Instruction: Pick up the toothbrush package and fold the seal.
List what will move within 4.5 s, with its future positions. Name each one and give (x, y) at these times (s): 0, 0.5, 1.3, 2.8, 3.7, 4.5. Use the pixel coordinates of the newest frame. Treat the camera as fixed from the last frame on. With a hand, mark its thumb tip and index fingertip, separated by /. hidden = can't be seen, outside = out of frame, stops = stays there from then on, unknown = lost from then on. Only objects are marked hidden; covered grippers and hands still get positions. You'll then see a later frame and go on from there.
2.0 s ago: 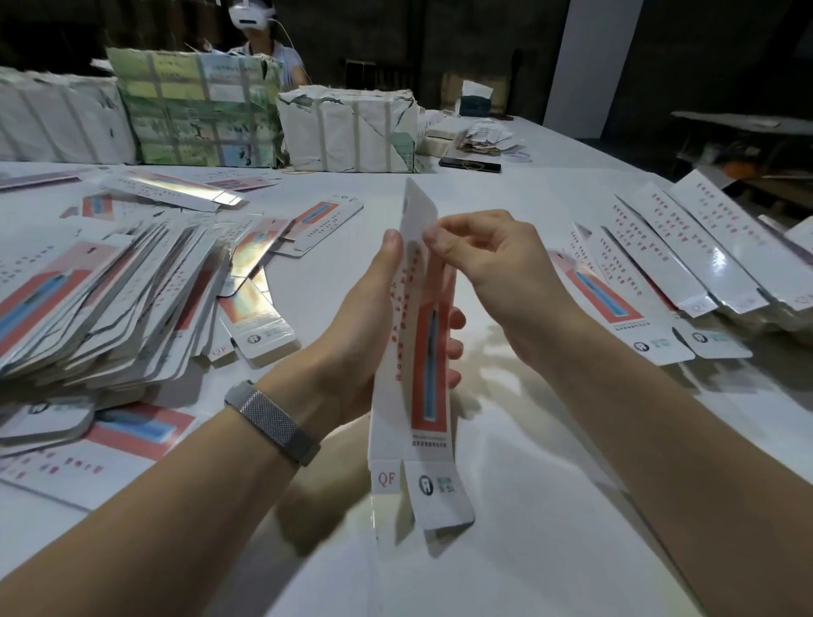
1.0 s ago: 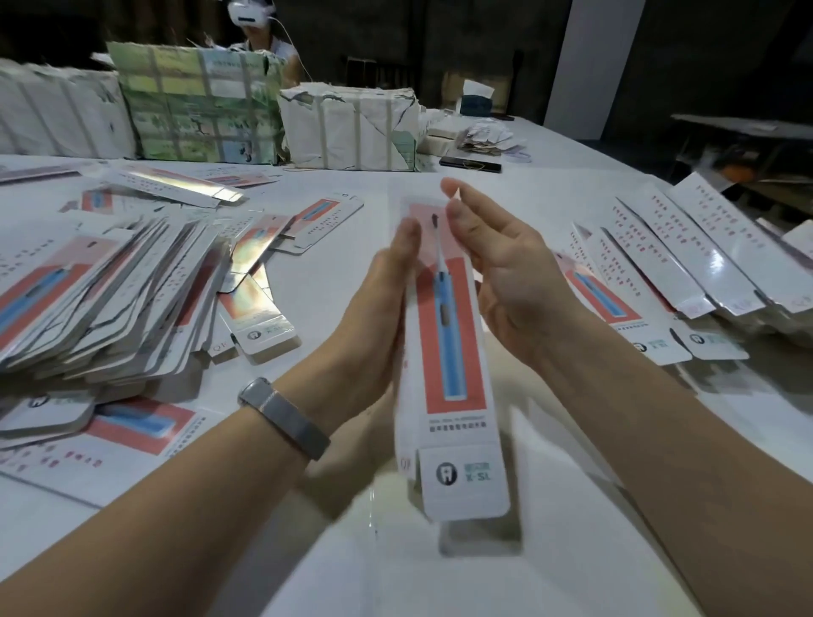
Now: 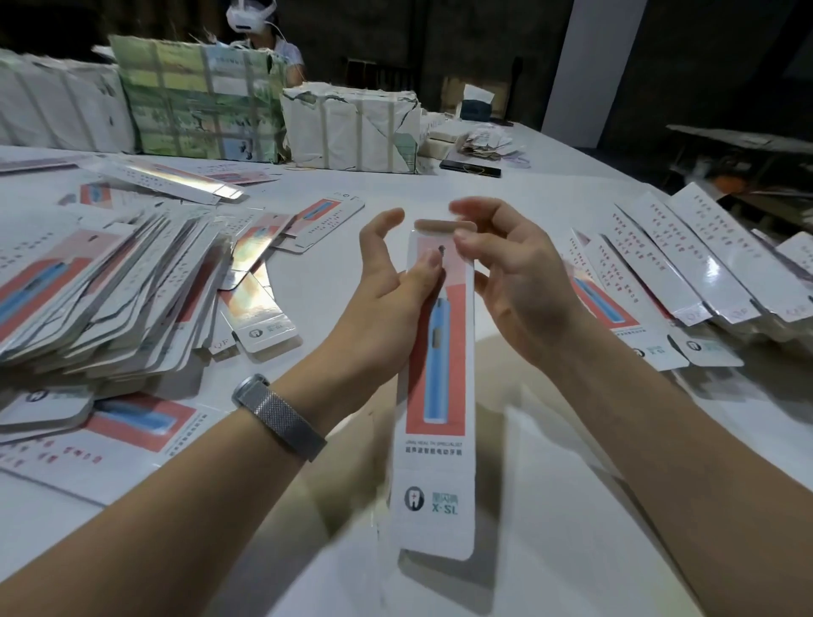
white and red toothbrush package: (437, 369) (439, 382) (433, 382) (629, 313) (624, 286) (624, 286)
white and red toothbrush package: hidden hidden hidden hidden (99, 293) (405, 330)
left hand: (430, 243)/(410, 210) (443, 257)/(435, 231) (444, 250)/(450, 223) (415, 264)/(437, 253) (197, 251)/(184, 204) (390, 258)/(420, 200)
right hand: (450, 237)/(444, 217) (445, 249)/(442, 244) (466, 216)/(454, 236) (579, 266)/(577, 239) (352, 285)/(319, 280) (448, 228)/(456, 176)

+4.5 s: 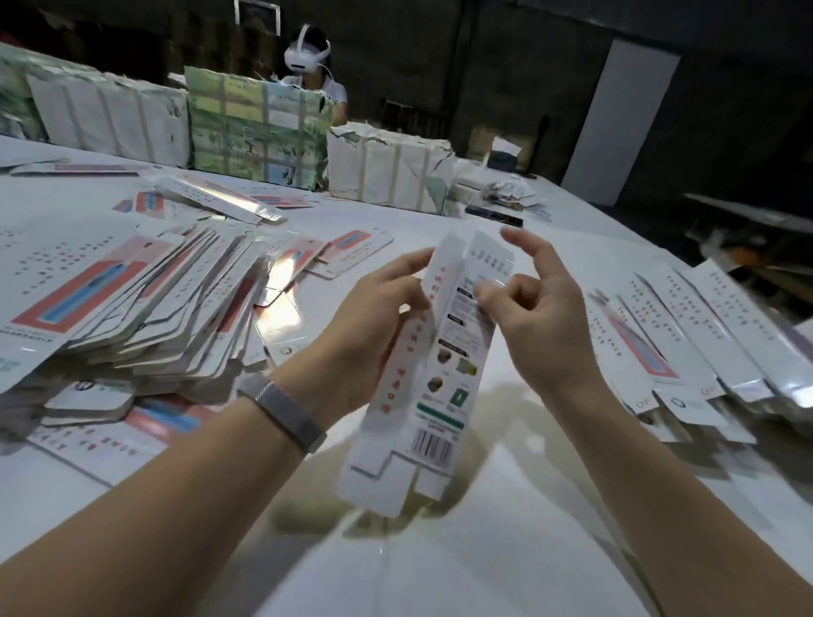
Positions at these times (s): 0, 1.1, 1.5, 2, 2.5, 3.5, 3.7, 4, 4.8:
white and red toothbrush package: (429, 366) (452, 390) (453, 406) (459, 408) (471, 384) (461, 407) (457, 413) (467, 426) (461, 431)
left hand: (423, 298)/(457, 249) (456, 302)/(471, 325) (445, 298)/(483, 346) (469, 294)/(511, 345) (436, 276)/(492, 324) (460, 293)/(466, 283) (460, 296)/(442, 264) (479, 310)/(471, 276) (482, 313)/(478, 263)
right hand: (480, 277)/(493, 233) (471, 280)/(466, 262) (471, 279)/(470, 307) (492, 271)/(493, 290) (496, 266)/(484, 245) (493, 283)/(485, 259) (496, 284)/(498, 263) (484, 291)/(484, 296) (493, 281)/(489, 298)

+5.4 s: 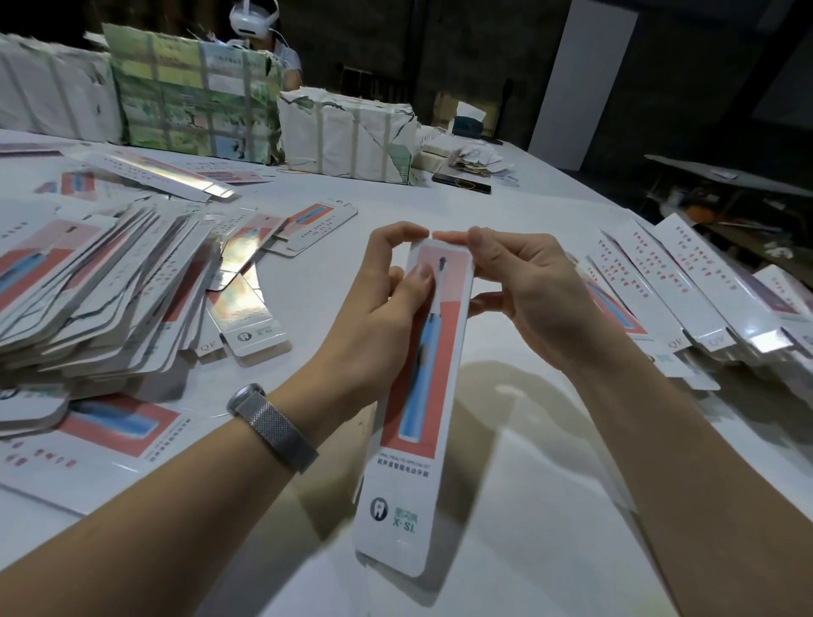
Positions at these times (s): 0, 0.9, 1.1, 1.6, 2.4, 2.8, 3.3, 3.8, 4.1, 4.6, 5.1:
white and red toothbrush package: (417, 392) (633, 268) (668, 309) (642, 305) stops
white and red toothbrush package: hidden hidden hidden hidden (126, 288) (379, 279) (403, 313) (424, 357) (416, 374) (428, 401) (407, 370)
left hand: (426, 259)/(431, 239) (427, 254)/(430, 200) (434, 281)/(454, 256) (234, 283)/(218, 209) (193, 261)/(216, 233) (387, 242)/(389, 130) (408, 230)/(457, 235) (454, 301)/(451, 229) (428, 253)/(451, 266) (434, 271)/(473, 321) (382, 234)/(449, 282)
right hand: (478, 221)/(436, 236) (566, 238)/(604, 186) (600, 286)/(609, 270) (394, 296)/(390, 278) (375, 302)/(362, 294) (424, 247)/(411, 225) (440, 255)/(446, 187) (454, 234)/(450, 198) (427, 257)/(424, 238) (447, 257)/(447, 284) (434, 254)/(420, 234)

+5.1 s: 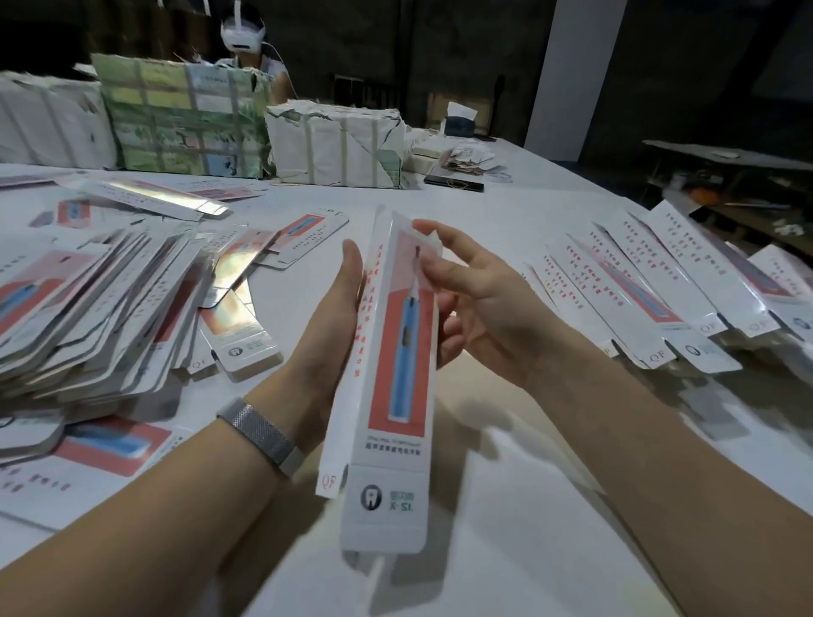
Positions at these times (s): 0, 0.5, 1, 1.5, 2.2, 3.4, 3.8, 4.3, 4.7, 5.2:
white and red toothbrush package: (395, 375) (400, 368) (410, 386) (421, 410) (414, 410) (388, 400) (427, 349) (652, 272) (656, 282) (656, 282)
left hand: (360, 242)/(432, 285) (402, 255)/(396, 221) (398, 260)/(408, 249) (427, 279)/(421, 255) (431, 279)/(426, 224) (399, 264)/(407, 243) (390, 242)/(372, 216) (414, 276)/(429, 238) (349, 287)/(366, 267) (194, 260)/(161, 243)
right hand: (414, 258)/(401, 239) (417, 250)/(423, 210) (417, 254)/(421, 243) (435, 244)/(429, 252) (447, 245)/(434, 252) (444, 230)/(409, 239) (402, 258)/(405, 202) (625, 243)/(617, 229) (455, 258)/(446, 245) (326, 333)/(303, 317)

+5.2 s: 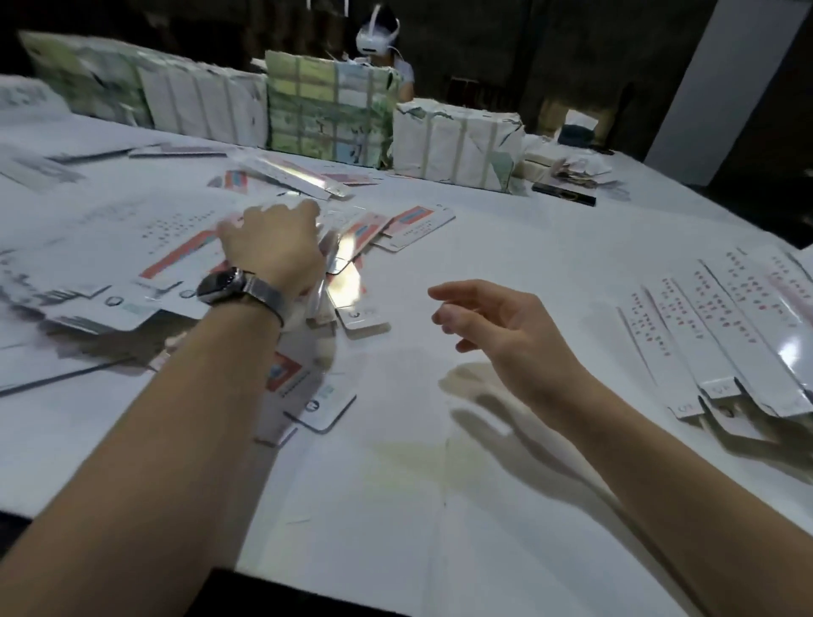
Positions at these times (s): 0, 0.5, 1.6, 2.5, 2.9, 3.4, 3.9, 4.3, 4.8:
white and red toothbrush package: (235, 261) (428, 228) (522, 347) (508, 375) (513, 392) (494, 373) (498, 362) (502, 372) (510, 389)
left hand: (334, 231)/(310, 213) (435, 162)/(457, 122) (537, 303)/(544, 268) (516, 253)/(563, 294) (536, 265)/(575, 328) (523, 245)/(569, 311) (506, 231)/(512, 250) (514, 248)/(517, 246) (530, 266)/(509, 232)
right hand: (447, 309)/(427, 293) (519, 243)/(491, 228) (571, 255)/(566, 202) (546, 257)/(549, 272) (548, 260)/(539, 288) (574, 236)/(562, 249) (545, 254)/(546, 233) (537, 255)/(519, 251) (550, 278)/(571, 245)

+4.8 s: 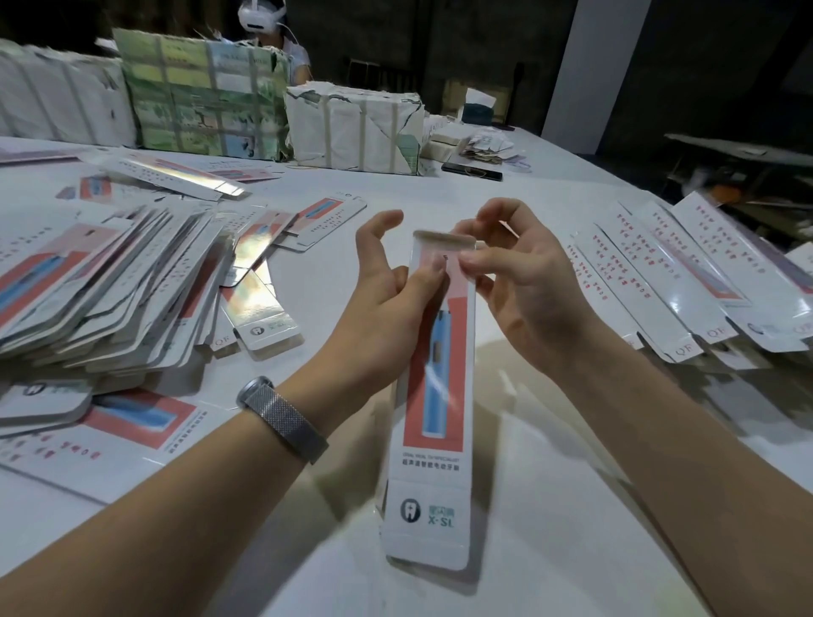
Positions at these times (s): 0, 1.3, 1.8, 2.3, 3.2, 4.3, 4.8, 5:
white and red toothbrush package: (436, 385) (430, 411) (428, 402) (418, 375) (701, 267) hidden hidden hidden
white and red toothbrush package: hidden hidden hidden hidden hidden (111, 305) (310, 227) (359, 263)
left hand: (436, 253)/(410, 218) (459, 266)/(470, 240) (453, 260)/(457, 246) (423, 234)/(425, 228) (451, 267)/(461, 229) (204, 259)/(220, 232) (310, 132)/(324, 70) (353, 166)/(375, 114)
right hand: (459, 261)/(474, 225) (473, 243)/(481, 265) (473, 228)/(465, 261) (476, 205)/(430, 221) (671, 236)/(683, 211) (259, 225)/(224, 249) (350, 174)/(355, 121) (373, 187)/(378, 106)

